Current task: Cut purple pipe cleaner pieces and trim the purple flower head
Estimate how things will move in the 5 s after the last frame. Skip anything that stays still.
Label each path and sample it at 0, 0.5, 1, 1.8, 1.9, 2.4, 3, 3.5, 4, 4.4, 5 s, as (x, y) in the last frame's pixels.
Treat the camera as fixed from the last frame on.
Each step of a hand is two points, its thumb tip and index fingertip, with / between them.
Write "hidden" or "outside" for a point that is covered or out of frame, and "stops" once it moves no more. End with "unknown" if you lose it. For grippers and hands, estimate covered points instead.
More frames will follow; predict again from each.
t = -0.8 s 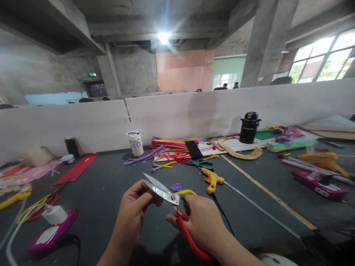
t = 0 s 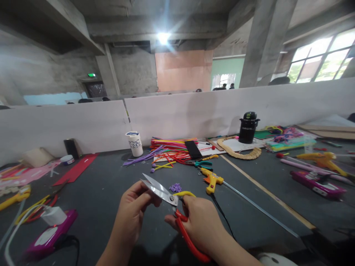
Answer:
scissors with red and yellow handles: (172, 199) (171, 199) (172, 199) (184, 184) (187, 183) (182, 184) (184, 178) (183, 181) (183, 181) (178, 182) (174, 192)
small purple pipe cleaner flower head: hidden hidden hidden (164, 193) (169, 195) (177, 201) (176, 197) (178, 199) (177, 202) (167, 192) hidden
left hand: (155, 193)/(156, 193) (156, 192)/(155, 191) (156, 192)/(155, 192) (165, 193)/(164, 196) (171, 196)/(169, 200) (177, 208)/(177, 210) (178, 202)/(177, 206) (179, 202)/(181, 207) (180, 208)/(185, 209) (172, 195)/(168, 196) (157, 186)/(156, 186)
right hand: (167, 217)/(183, 212) (167, 217)/(182, 212) (167, 217)/(182, 212) (177, 201)/(180, 204) (177, 199)/(177, 200) (180, 201)/(180, 202) (178, 196)/(178, 197) (177, 198)/(178, 200) (178, 202)/(179, 203) (179, 194)/(184, 194) (170, 208)/(181, 199)

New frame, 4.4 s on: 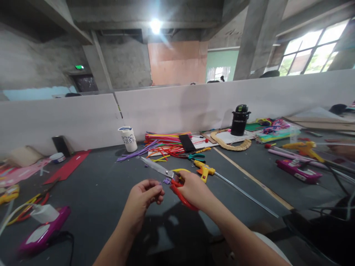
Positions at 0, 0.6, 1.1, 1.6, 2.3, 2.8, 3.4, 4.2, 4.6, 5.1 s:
scissors with red and yellow handles: (170, 174) (166, 184) (164, 187) (163, 187) (163, 188) (168, 186) (165, 186) stops
small purple pipe cleaner flower head: (159, 184) hidden hidden hidden hidden (144, 177) hidden hidden hidden hidden
left hand: (163, 187)/(161, 188) (149, 179)/(148, 179) (145, 180)/(144, 182) stops
right hand: (171, 186)/(176, 185) (162, 200)/(173, 191) (158, 205)/(174, 197) (157, 205)/(174, 199) (157, 205)/(175, 201) (160, 199)/(174, 202) (162, 202)/(173, 197) (158, 206)/(174, 200) (158, 204)/(174, 201) (161, 201)/(174, 200)

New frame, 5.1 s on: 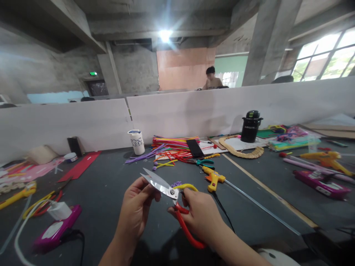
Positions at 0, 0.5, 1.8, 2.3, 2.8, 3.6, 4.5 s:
scissors with red and yellow handles: (172, 193) (172, 192) (180, 186) (184, 179) (185, 177) (184, 177) (180, 183)
small purple pipe cleaner flower head: hidden hidden (159, 182) (179, 194) stops
left hand: (157, 184)/(156, 185) (156, 184)/(155, 184) (160, 184)/(159, 185) (177, 201)/(180, 200) (180, 197)/(181, 204) (180, 201)/(180, 204) (182, 203)/(179, 205)
right hand: (171, 206)/(184, 206) (171, 206)/(184, 206) (175, 199)/(181, 202) (180, 194)/(182, 194) (178, 193)/(181, 198) (178, 194)/(180, 198) (185, 201)/(185, 200)

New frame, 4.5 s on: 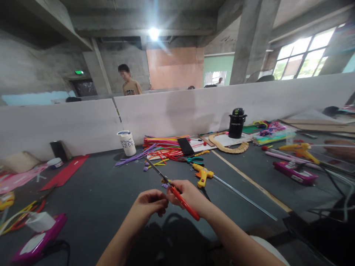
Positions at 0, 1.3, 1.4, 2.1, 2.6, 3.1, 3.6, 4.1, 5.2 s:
scissors with red and yellow handles: (168, 183) (167, 184) (166, 187) (165, 191) (164, 191) (163, 191) (169, 189) (173, 179) (172, 176)
small purple pipe cleaner flower head: (166, 194) (149, 182) hidden hidden hidden hidden (144, 182) (155, 187) (166, 193)
left hand: (170, 202)/(167, 204) (151, 184)/(150, 185) (148, 183)/(148, 185) (145, 184)/(144, 182) (144, 185)/(145, 185) (144, 184)/(145, 185) (143, 184)/(143, 184) (156, 189)/(155, 191) (165, 196)/(168, 201)
right hand: (173, 200)/(173, 199) (164, 200)/(173, 193) (162, 204)/(173, 194) (160, 204)/(174, 200) (159, 204)/(174, 200) (159, 205)/(174, 200) (160, 201)/(174, 202) (168, 192)/(170, 195) (168, 194)/(168, 194)

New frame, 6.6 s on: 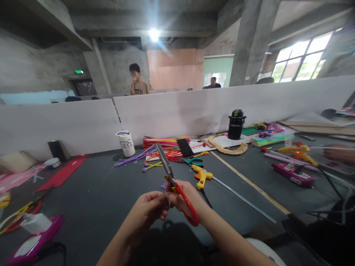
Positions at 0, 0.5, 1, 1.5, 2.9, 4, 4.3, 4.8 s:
scissors with red and yellow handles: (171, 180) (172, 181) (174, 178) (165, 190) stops
small purple pipe cleaner flower head: (166, 194) (166, 196) (161, 194) hidden hidden hidden hidden (139, 183)
left hand: (166, 194)/(170, 204) (168, 200)/(166, 201) (164, 196)/(161, 198) (147, 186)/(146, 186) (143, 185)/(141, 185) (142, 185)/(141, 186) (142, 184)/(141, 188) (141, 185)/(140, 185)
right hand: (169, 198)/(168, 198) (171, 198)/(169, 197) (167, 190)/(172, 194) (160, 207)/(172, 198) (156, 212)/(172, 201) (156, 210)/(172, 203) stops

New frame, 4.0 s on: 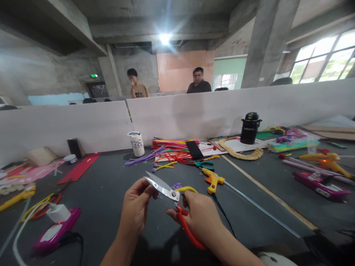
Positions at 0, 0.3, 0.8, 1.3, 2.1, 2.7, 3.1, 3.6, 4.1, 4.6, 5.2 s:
scissors with red and yellow handles: (174, 194) (174, 194) (175, 193) (174, 193) (174, 193) (173, 194) (179, 187) (186, 179) (183, 181) stops
small purple pipe cleaner flower head: hidden hidden (153, 182) hidden hidden hidden (157, 182) (178, 196) (179, 199) (177, 197) (178, 196)
left hand: (156, 185)/(155, 186) (157, 184)/(155, 187) (155, 184)/(154, 184) (156, 184)/(156, 185) (157, 184)/(157, 185) (158, 184)/(157, 185) (159, 185)/(158, 185) (181, 203)/(180, 206) (182, 204)/(180, 205) (179, 196)/(182, 206) (178, 199)/(179, 207)
right hand: (168, 210)/(183, 205) (168, 211)/(184, 206) (169, 209)/(182, 204) (169, 209)/(183, 203) (169, 209)/(182, 204) (168, 208)/(182, 205) (173, 199)/(180, 203) (180, 194)/(180, 197) (181, 198)/(181, 199) stops

